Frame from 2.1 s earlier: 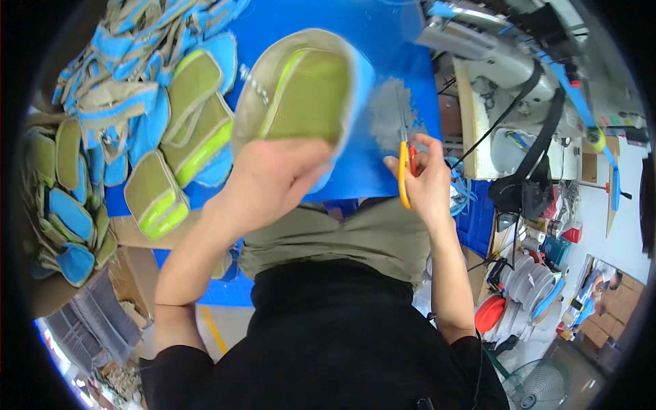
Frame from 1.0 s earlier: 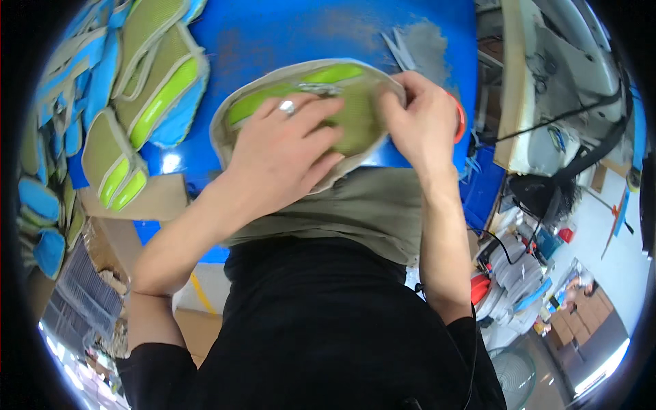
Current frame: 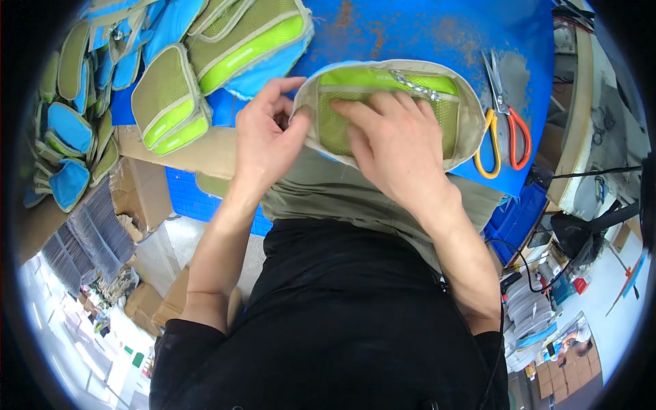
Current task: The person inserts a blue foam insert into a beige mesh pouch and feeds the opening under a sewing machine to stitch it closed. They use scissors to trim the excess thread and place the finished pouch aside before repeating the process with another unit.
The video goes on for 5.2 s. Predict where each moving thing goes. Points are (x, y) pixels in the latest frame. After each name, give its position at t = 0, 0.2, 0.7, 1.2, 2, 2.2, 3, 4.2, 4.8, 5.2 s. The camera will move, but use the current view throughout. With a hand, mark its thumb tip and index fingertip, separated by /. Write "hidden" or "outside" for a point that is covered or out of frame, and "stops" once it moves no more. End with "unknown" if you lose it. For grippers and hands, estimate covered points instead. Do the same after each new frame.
green mesh pouch with beige rim: (387, 115) (389, 115) (392, 112) (388, 102) (398, 105) (397, 99) hidden hidden hidden hidden
scissors with yellow and orange handles: (500, 108) (500, 108) (500, 108) (500, 108) (500, 108) (500, 108) (502, 111) (502, 112) (515, 117) (515, 117)
blue and beige zippered fabric loop: hidden hidden hidden hidden hidden hidden hidden hidden (519, 166) (511, 105)
left hand: (305, 109)/(304, 86) (307, 115)/(293, 85) (338, 167)/(354, 159) (333, 159)/(349, 150) (375, 165)/(393, 158) (380, 165)/(391, 159) (380, 179)/(386, 166) unknown
right hand: (360, 130)/(347, 112) (434, 143)/(431, 124) (419, 180)/(418, 175) (427, 181)/(422, 169) (442, 187)/(469, 162) (431, 189)/(454, 162) (492, 146)/(512, 125) (488, 154)/(513, 135) (539, 168)/(512, 124) (582, 154)/(579, 143)

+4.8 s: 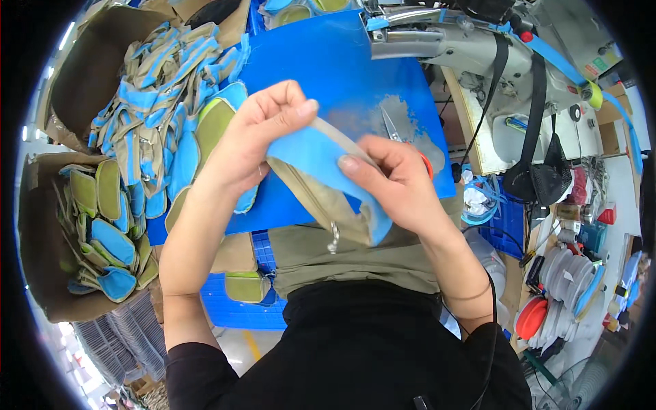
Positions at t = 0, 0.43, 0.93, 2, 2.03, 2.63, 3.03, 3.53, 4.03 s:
blue and beige zippered fabric loop: (328, 176) (345, 149) (291, 142) (294, 183) (291, 183) (307, 162) (320, 177) (324, 180) (318, 176)
left hand: (315, 110)/(300, 121) (238, 129)/(272, 115) (257, 124)/(276, 118) (228, 129)/(247, 118) (226, 129)/(244, 117) (253, 139)/(303, 129) (307, 156)/(323, 146) (300, 157)/(314, 144) (323, 165)/(303, 133)
right hand: (343, 169)/(338, 160) (446, 126)/(423, 124) (345, 194)/(354, 141) (336, 241)/(348, 234) (340, 239)/(352, 232) (347, 205)/(354, 203) (337, 197)/(347, 187) (347, 191)/(352, 189) (347, 190)/(349, 186)

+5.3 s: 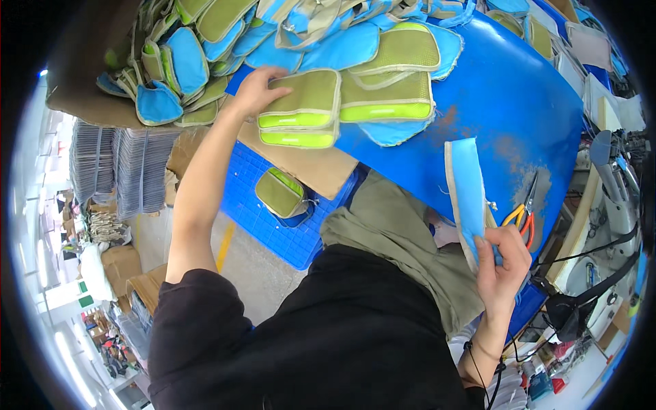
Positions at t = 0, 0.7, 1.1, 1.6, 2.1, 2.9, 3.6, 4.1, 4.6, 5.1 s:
blue and beige zippered fabric loop: (467, 200) (461, 202) (439, 241) (496, 231) (510, 226) (519, 216) (525, 222) (526, 234) (544, 251) (571, 192)
olive mesh panel with lime stripe: (299, 100) (304, 72) (493, 214) (533, 186) (543, 203) (539, 208) (547, 212) (550, 225) (577, 233) (578, 217)
left hand: (289, 91)/(285, 72) (278, 55)/(276, 49) (469, 215)/(481, 203) (526, 199)/(502, 204) (522, 213)/(515, 197) (525, 192)/(526, 187) (521, 193)/(524, 192) (522, 198)/(524, 201) (566, 203)/(577, 189) (596, 141)/(597, 125)
right hand: (482, 240)/(485, 237) (472, 248)/(472, 243) (489, 247)/(496, 240) (513, 232)/(524, 228) (522, 238)/(525, 235) (524, 232)/(527, 230) (538, 234)/(538, 243) (540, 244)/(541, 257) (554, 260)/(555, 231) (592, 209)/(585, 183)

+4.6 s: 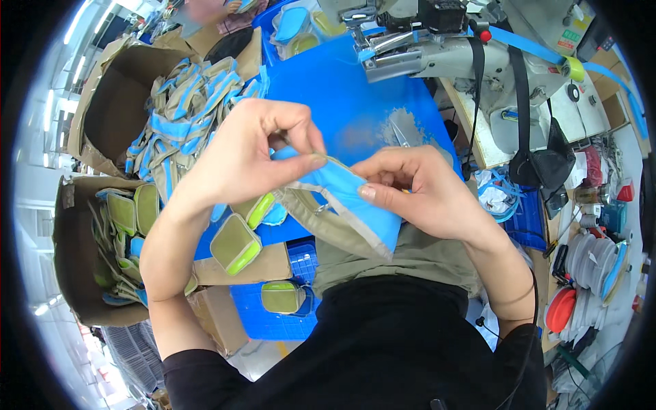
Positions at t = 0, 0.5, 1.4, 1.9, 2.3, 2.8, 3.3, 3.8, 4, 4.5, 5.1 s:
blue and beige zippered fabric loop: (338, 203) (335, 144) (347, 133) (352, 164) (352, 167) (349, 173) (349, 165) (352, 162) (353, 156) (352, 117) (351, 111)
olive mesh panel with lime stripe: (341, 167) (345, 158) (350, 110) (351, 135) (354, 140) (349, 141) (349, 135) (355, 129) (355, 123) (357, 133) (355, 126)
left hand: (316, 165)/(295, 161) (330, 85)/(323, 74) (327, 104)/(315, 90) (332, 154)/(327, 131) (333, 149)/(332, 132) (332, 161)/(320, 155) (335, 131)/(315, 125) (336, 128)/(321, 123) (338, 124)/(319, 118) (343, 63)/(349, 50) (339, 52)/(347, 36)
right hand: (364, 193)/(350, 177) (367, 124)/(352, 117) (377, 137)/(367, 127) (388, 167)/(380, 153) (387, 174)/(377, 159) (385, 177)/(377, 162) (384, 173)/(376, 157) (386, 168)/(378, 152) (385, 160)/(376, 147) (381, 99)/(366, 94) (380, 84)/(367, 81)

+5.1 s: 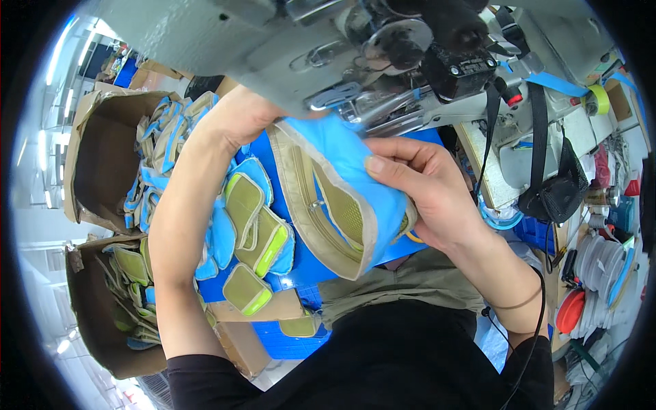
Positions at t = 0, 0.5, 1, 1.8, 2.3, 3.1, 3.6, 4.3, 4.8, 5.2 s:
blue and beige zippered fabric loop: (340, 192) (336, 178) (339, 168) (348, 211) (343, 194) (343, 168) (332, 180) (336, 159) (317, 165) (332, 160)
olive mesh panel with lime stripe: (346, 210) (363, 196) (366, 189) (382, 187) (373, 176) (370, 161) (358, 153) (351, 149) (346, 146) (351, 151)
left hand: (317, 109)/(324, 80) (289, 44)/(302, 37) (362, 230)/(353, 217) (333, 160)/(346, 168) (342, 177)/(352, 173) (351, 141)/(351, 138) (325, 154)/(338, 149) (353, 139)/(351, 131) (317, 132)/(330, 133) (353, 151)/(344, 134)
right hand: (371, 164)/(355, 153) (363, 149)/(356, 139) (367, 151)/(361, 137) (379, 281)/(386, 274) (371, 201)/(373, 179) (361, 173)/(360, 154) (357, 182)/(371, 156) (355, 152)/(363, 140) (336, 159)/(354, 148) (349, 161)/(361, 147)

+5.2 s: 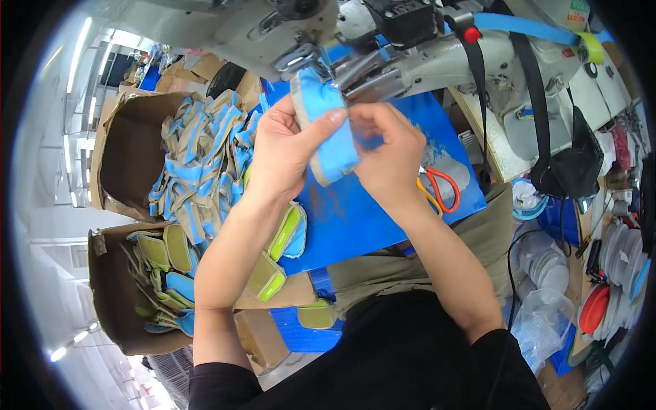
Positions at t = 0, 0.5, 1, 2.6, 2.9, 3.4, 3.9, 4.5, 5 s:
blue and beige zippered fabric loop: (324, 128) (330, 131) (326, 128) (326, 150) (334, 140) (332, 130) (331, 135) (300, 133) (312, 144)
olive mesh panel with lime stripe: (341, 118) (348, 124) (355, 130) (352, 131) (362, 136) (360, 125) (353, 119) (339, 129) (343, 123)
left hand: (340, 116)/(334, 104) (344, 107)/(334, 95) (340, 113)/(328, 91) (328, 114)/(339, 123) (343, 115)/(345, 116) (343, 99)/(344, 99) (317, 122)/(320, 103) (301, 100)/(300, 97) (325, 124)/(318, 103)
right hand: (342, 130)/(351, 115) (347, 135)/(353, 112) (349, 139)/(352, 117) (352, 153)/(352, 136) (358, 151)/(354, 138) (356, 137)/(350, 120) (352, 129)/(347, 114) (346, 125)/(341, 110) (345, 126)/(343, 114)

